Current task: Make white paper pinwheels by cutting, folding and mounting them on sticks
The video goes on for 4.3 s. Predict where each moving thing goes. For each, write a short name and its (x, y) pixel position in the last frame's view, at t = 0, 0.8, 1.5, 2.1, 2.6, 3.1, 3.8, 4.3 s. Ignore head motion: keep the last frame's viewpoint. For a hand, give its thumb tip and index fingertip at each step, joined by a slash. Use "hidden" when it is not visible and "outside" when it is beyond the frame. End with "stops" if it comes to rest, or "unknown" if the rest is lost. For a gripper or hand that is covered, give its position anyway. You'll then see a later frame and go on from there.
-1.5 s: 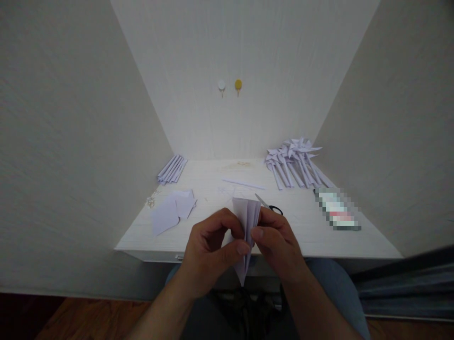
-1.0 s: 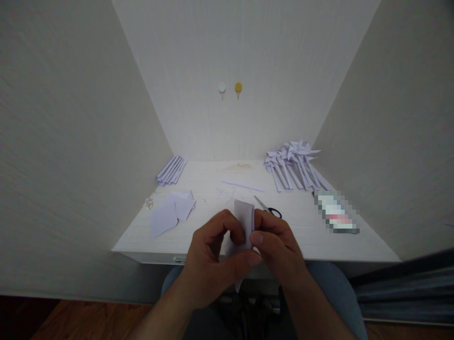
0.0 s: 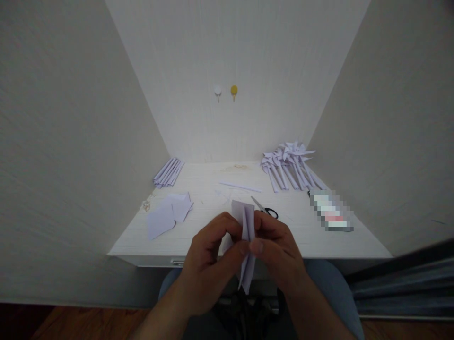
white paper sheet for a pinwheel: (240, 217) (233, 222) (230, 225) (232, 244) (238, 255) (239, 258) (243, 241) (247, 245)
small stack of white paper squares: (251, 224) (155, 216) (161, 217) stops
right hand: (245, 244)/(253, 247) (164, 208)/(167, 214) (238, 248)/(234, 233) (245, 260)/(243, 260) (246, 250)/(249, 252) (245, 255)/(248, 262) (256, 237)/(254, 244) (255, 239)/(253, 247)

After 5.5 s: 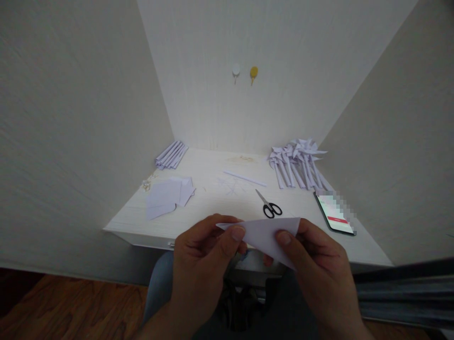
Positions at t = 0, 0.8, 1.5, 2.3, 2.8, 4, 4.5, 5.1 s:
white paper sheet for a pinwheel: (265, 235) (266, 234) (268, 232) (254, 239) (252, 244) (251, 221) (256, 211) (255, 214)
left hand: (242, 228)/(242, 227) (237, 225)/(244, 224) (232, 224)/(240, 219) (242, 232)/(244, 233) (244, 237)/(245, 249) (248, 240)/(243, 253) (250, 237)/(244, 250) (243, 240)/(242, 245)
right hand: (276, 232)/(271, 239) (276, 228)/(272, 234) (277, 226)/(271, 233) (260, 233)/(259, 245) (258, 237)/(260, 251) (276, 210)/(272, 230) (249, 228)/(247, 239) (274, 208)/(270, 224)

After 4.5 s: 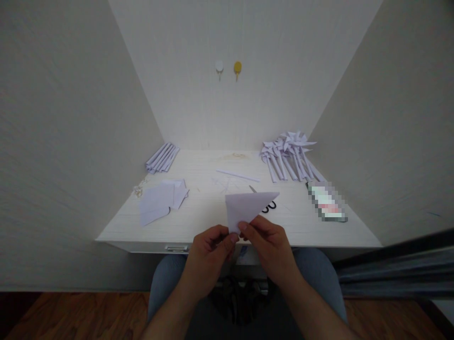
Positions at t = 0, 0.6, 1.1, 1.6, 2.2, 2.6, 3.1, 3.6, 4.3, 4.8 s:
white paper sheet for a pinwheel: (245, 208) (245, 210) (249, 208) (231, 218) (233, 225) (236, 234) (233, 238) (228, 239) (222, 205) (228, 217)
left hand: (240, 233)/(236, 246) (235, 237)/(234, 242) (235, 239)/(233, 244) (222, 220)/(220, 231) (224, 225)/(221, 236) (230, 228)/(225, 238) (228, 225)/(225, 230) (230, 228)/(224, 232) (224, 210)/(225, 224) (231, 221)/(229, 231)
right hand: (238, 225)/(237, 236) (262, 203)/(260, 219) (238, 222)/(241, 234) (226, 245)/(228, 255) (235, 234)/(237, 249) (248, 216)/(248, 232) (249, 221)/(251, 230) (246, 235)/(250, 241) (230, 214)/(232, 220) (233, 207)/(238, 216)

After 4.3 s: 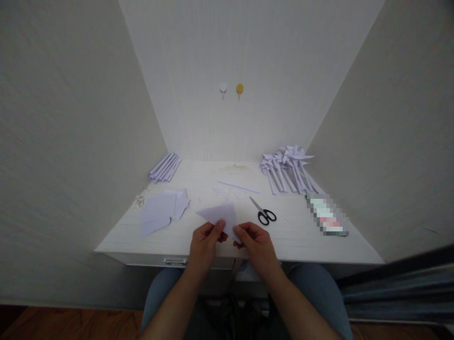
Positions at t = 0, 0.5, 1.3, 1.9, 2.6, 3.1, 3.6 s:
white paper sheet for a pinwheel: (224, 217) (230, 230) (216, 212) (214, 199) (214, 200) (214, 202) (214, 204)
black-handled scissors: (262, 212) (262, 212) (260, 214) (269, 232) (260, 252) stops
left hand: (227, 222)/(227, 236) (234, 234)/(230, 243) (223, 225)/(221, 226) (229, 214)/(231, 223) (232, 218)/(230, 231) (235, 221)/(232, 236) (235, 222)/(232, 238)
right hand: (233, 226)/(234, 232) (235, 219)/(240, 229) (260, 217)/(267, 225) (260, 256)/(259, 251) (251, 284)/(260, 273) (250, 283)/(261, 274) (249, 288)/(264, 277)

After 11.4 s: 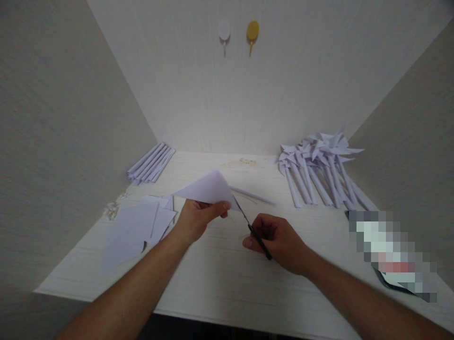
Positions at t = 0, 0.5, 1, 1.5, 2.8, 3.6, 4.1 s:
white paper sheet for a pinwheel: (211, 189) (214, 190) (215, 188) (215, 190) (227, 199) (232, 205) (197, 179)
black-handled scissors: (250, 227) (250, 227) (251, 227) (251, 225) (255, 228) (259, 218) (255, 229)
left hand: (232, 205)/(224, 205) (234, 208)/(227, 207) (230, 199)/(228, 204) (233, 201)/(228, 202) (244, 211)/(235, 216) (246, 220)/(239, 222) (217, 187)/(214, 193)
right hand: (239, 244)/(257, 238) (240, 245)/(256, 238) (240, 243)/(258, 239) (240, 240)/(258, 237) (242, 237)/(259, 235) (246, 229)/(262, 229) (251, 245)/(260, 240)

